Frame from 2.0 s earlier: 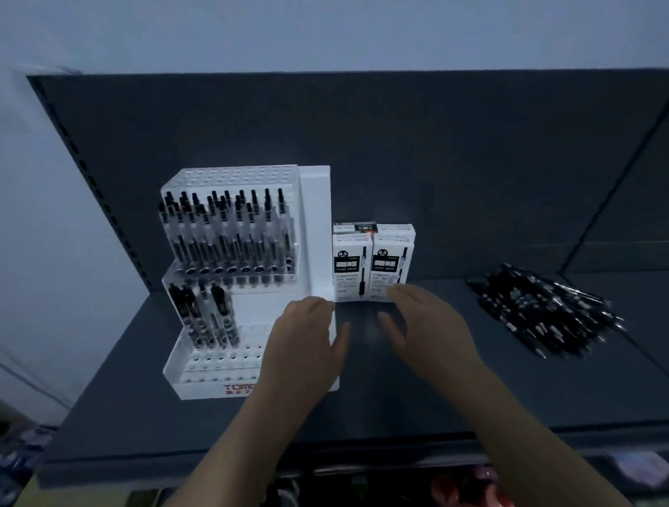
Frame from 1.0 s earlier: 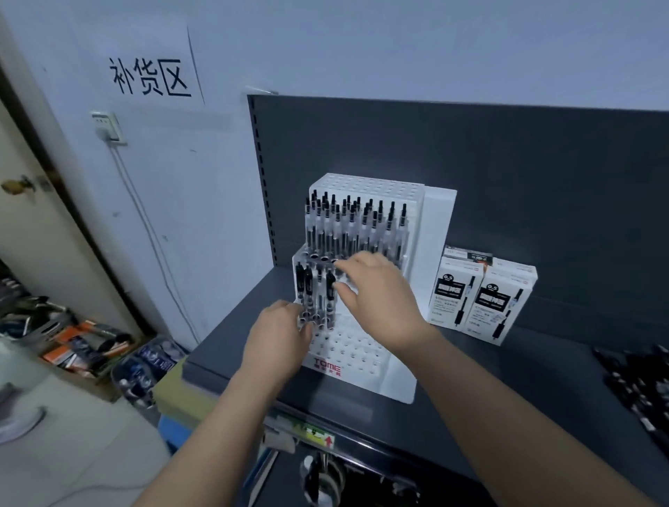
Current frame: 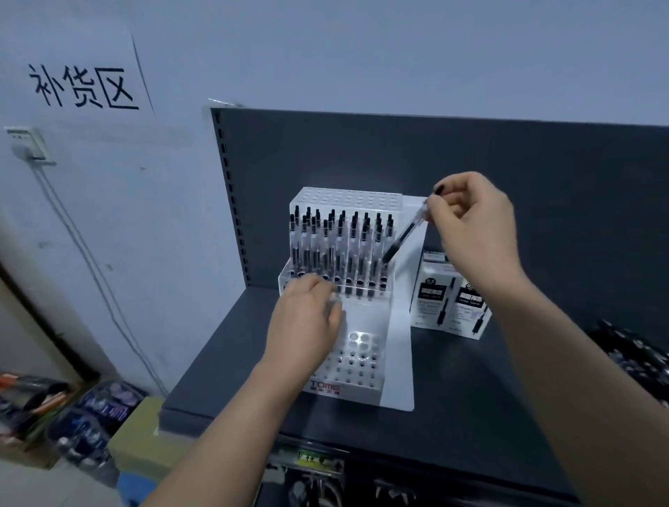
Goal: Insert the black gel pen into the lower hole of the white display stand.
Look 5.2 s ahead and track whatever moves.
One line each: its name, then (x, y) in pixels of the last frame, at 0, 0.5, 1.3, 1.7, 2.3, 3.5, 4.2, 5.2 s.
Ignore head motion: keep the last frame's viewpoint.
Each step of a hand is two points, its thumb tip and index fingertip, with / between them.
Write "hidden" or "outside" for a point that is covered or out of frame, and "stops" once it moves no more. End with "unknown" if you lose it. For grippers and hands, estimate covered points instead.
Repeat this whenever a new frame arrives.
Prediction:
clear-barrel gel pen: (411, 227) (390, 250) (390, 251) hidden hidden hidden hidden hidden
small bunch of black gel pens: hidden hidden hidden hidden (603, 363) (615, 336) (359, 300) (276, 301)
black gel pen: hidden hidden hidden hidden hidden hidden (423, 305) (333, 318)
black gel pen: hidden hidden hidden hidden hidden (591, 377) (562, 373) (562, 373)
left hand: (336, 298)/(334, 285) (352, 296)/(349, 275) (382, 292)/(371, 275) (526, 323)/(510, 318) (622, 375)/(594, 377) (614, 359)/(623, 370) (359, 318)/(361, 339) (280, 313)/(279, 318)
right hand: (435, 199)/(433, 192) (400, 230)/(395, 229) (440, 271)/(441, 269) (575, 334)/(578, 305) (653, 384)/(640, 353) (622, 337)/(615, 344) (422, 285)/(422, 288) (338, 308)/(355, 326)

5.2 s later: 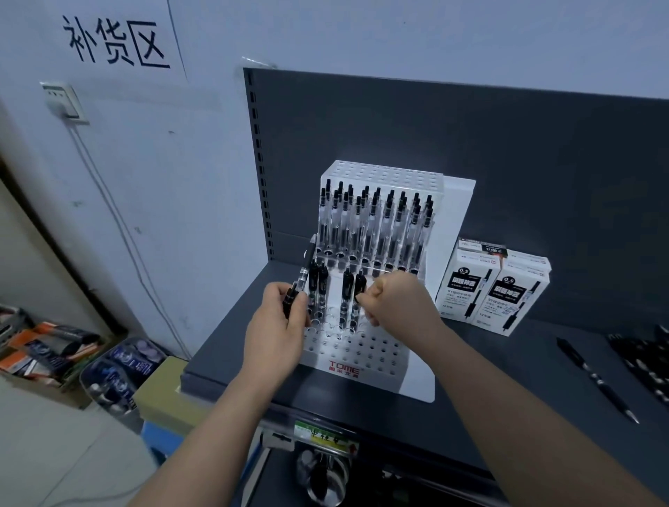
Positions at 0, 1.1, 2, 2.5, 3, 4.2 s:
small bunch of black gel pens: (300, 278) (293, 312) (295, 314) (291, 296) (354, 302) (369, 305)
black gel pen: hidden (345, 256) (333, 288) (333, 292) hidden hidden
left hand: (303, 291)/(302, 296) (304, 311)/(293, 321) (304, 316)/(296, 321) (286, 297)/(300, 311) (340, 312)/(335, 291) (323, 333)/(317, 320)
right hand: (363, 291)/(379, 311) (345, 258)/(342, 260) (334, 256)/(336, 259) (330, 264)/(335, 257) (379, 265)/(375, 263) (382, 286)/(382, 286)

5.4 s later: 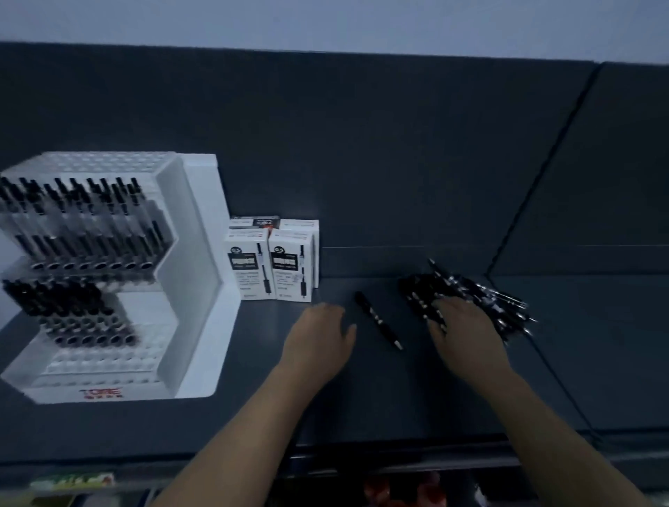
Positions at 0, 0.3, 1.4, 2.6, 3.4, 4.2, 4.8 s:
black gel pen: (378, 321) (380, 295) hidden hidden hidden hidden hidden
bunch of black gel pens: hidden hidden (402, 300) (32, 341) (45, 332) (55, 330) (69, 330)
black gel pen: hidden hidden hidden (110, 298) (111, 313) (95, 317) hidden
black gel pen: hidden hidden hidden hidden hidden (125, 298) (138, 312)
left hand: (353, 319)/(342, 317) (409, 309)/(386, 310) (417, 295)/(418, 303) (31, 359)/(48, 354) (53, 352)/(68, 353) (59, 346)/(70, 349) (84, 345)/(102, 350)
right hand: (434, 337)/(441, 320) (462, 310)/(464, 294) (454, 296)/(444, 284) (118, 273)/(121, 276) (115, 299)/(135, 316) (120, 278)/(119, 285) (104, 320)/(112, 329)

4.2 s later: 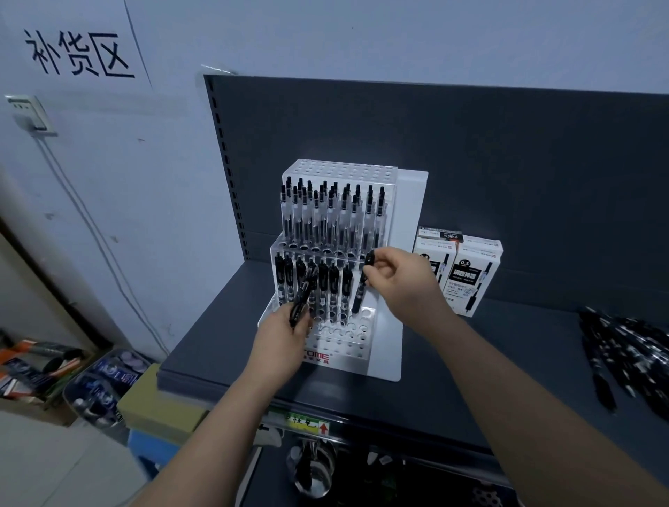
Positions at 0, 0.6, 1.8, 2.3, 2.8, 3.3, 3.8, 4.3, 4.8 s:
bunch of black gel pens: (303, 297) (326, 299) (317, 303) (315, 308) (319, 303) (264, 310) (261, 332) (257, 325) (277, 295)
black gel pen: (363, 282) (356, 295) (356, 295) (356, 295) (356, 295) hidden hidden hidden hidden
black gel pen: hidden hidden (389, 274) (370, 294) (366, 288) stops
black gel pen: hidden hidden hidden hidden hidden (307, 281) (273, 280) (274, 282) (265, 281)
left hand: (306, 310)/(310, 314) (339, 313)/(344, 320) (310, 312)/(309, 321) (306, 315)/(302, 317) (317, 315)/(317, 311) (258, 316)/(264, 315) (240, 334)/(257, 321) (242, 330)/(262, 327) (274, 307)/(269, 317)
right hand: (368, 265)/(368, 271) (353, 297)/(357, 305) (398, 257)/(394, 259) (376, 284)/(382, 286) (365, 292)/(377, 307) (327, 262)/(337, 282) (272, 263)/(286, 275) (271, 273)/(287, 292) (277, 290)/(272, 291)

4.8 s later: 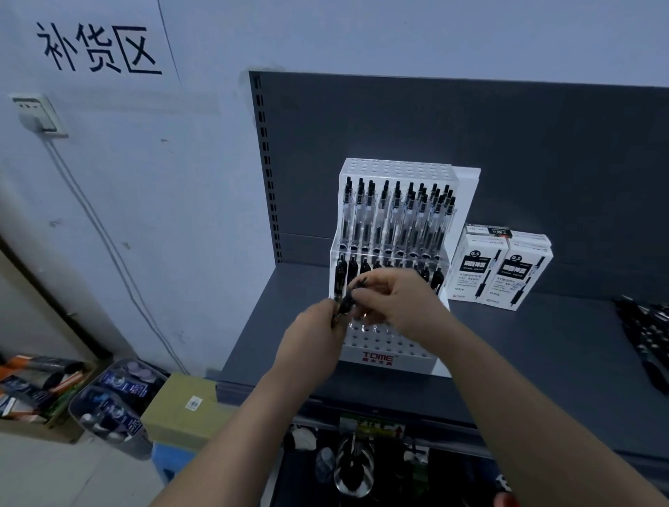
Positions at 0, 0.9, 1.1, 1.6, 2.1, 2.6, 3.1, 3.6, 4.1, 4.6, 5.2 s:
bunch of black gel pens: (349, 299) (351, 285) (350, 287) hidden hidden hidden hidden hidden hidden hidden hidden
bunch of black gel pens: hidden hidden hidden hidden hidden hidden (653, 366) (652, 348) (619, 342) (454, 331) (314, 327)
black gel pen: hidden hidden hidden hidden hidden hidden hidden hidden (646, 303) (511, 286) (386, 284)
left hand: (344, 312)/(339, 322) (328, 323)/(321, 331) (329, 320)/(320, 331) (427, 309)/(414, 304) (629, 345)/(604, 336) outside/(662, 356) (666, 345)/(658, 352) (666, 334)/(664, 342) (651, 330)/(643, 341) (480, 318)/(475, 340) (320, 316)/(324, 341)
right hand: (356, 294)/(350, 296) (348, 274)/(368, 283) (354, 278)/(372, 287) (466, 319)/(475, 295) outside outside outside outside (645, 302)/(641, 314) (524, 272)/(522, 275) (386, 273)/(395, 280)

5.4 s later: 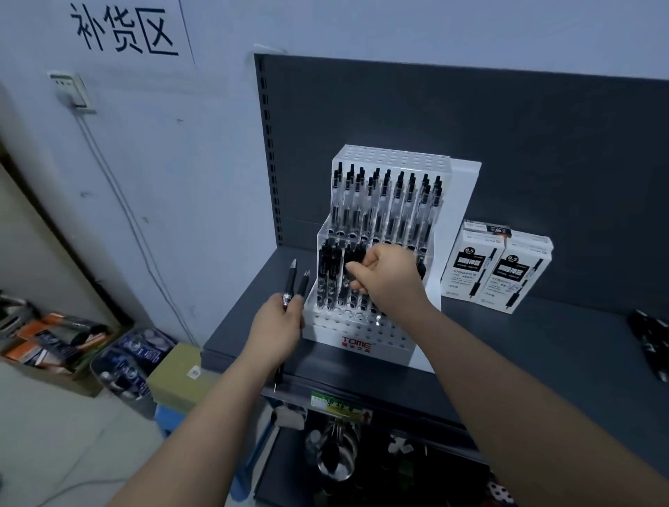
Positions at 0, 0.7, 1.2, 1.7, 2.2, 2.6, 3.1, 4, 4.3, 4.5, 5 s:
bunch of black gel pens: (291, 301) (280, 304) (298, 294) (304, 301) (303, 300) (322, 300) (313, 298) (321, 305) (319, 306) (318, 303) (347, 306)
black gel pen: hidden (309, 298) (392, 243) (365, 277) (356, 279) hidden hidden hidden hidden hidden hidden
black gel pen: hidden hidden hidden hidden hidden hidden (353, 309) (387, 269) (370, 277) (366, 281) hidden
left hand: (297, 295)/(300, 317) (312, 294)/(314, 313) (304, 298)/(303, 319) (303, 306)/(307, 321) (304, 301)/(304, 320) (323, 320)/(338, 327) (325, 303)/(320, 324) (325, 306)/(319, 303) (323, 307)/(316, 299) (321, 306)/(317, 307) (352, 310)/(354, 299)
right hand: (353, 264)/(364, 276) (335, 293)/(323, 274) (383, 250)/(382, 257) (359, 277)/(368, 289) (353, 272)/(369, 294) (337, 289)/(333, 290) (376, 301)/(371, 305) (387, 254)/(386, 271) (371, 272)/(384, 287) (362, 274)/(375, 288) (355, 308)/(342, 295)

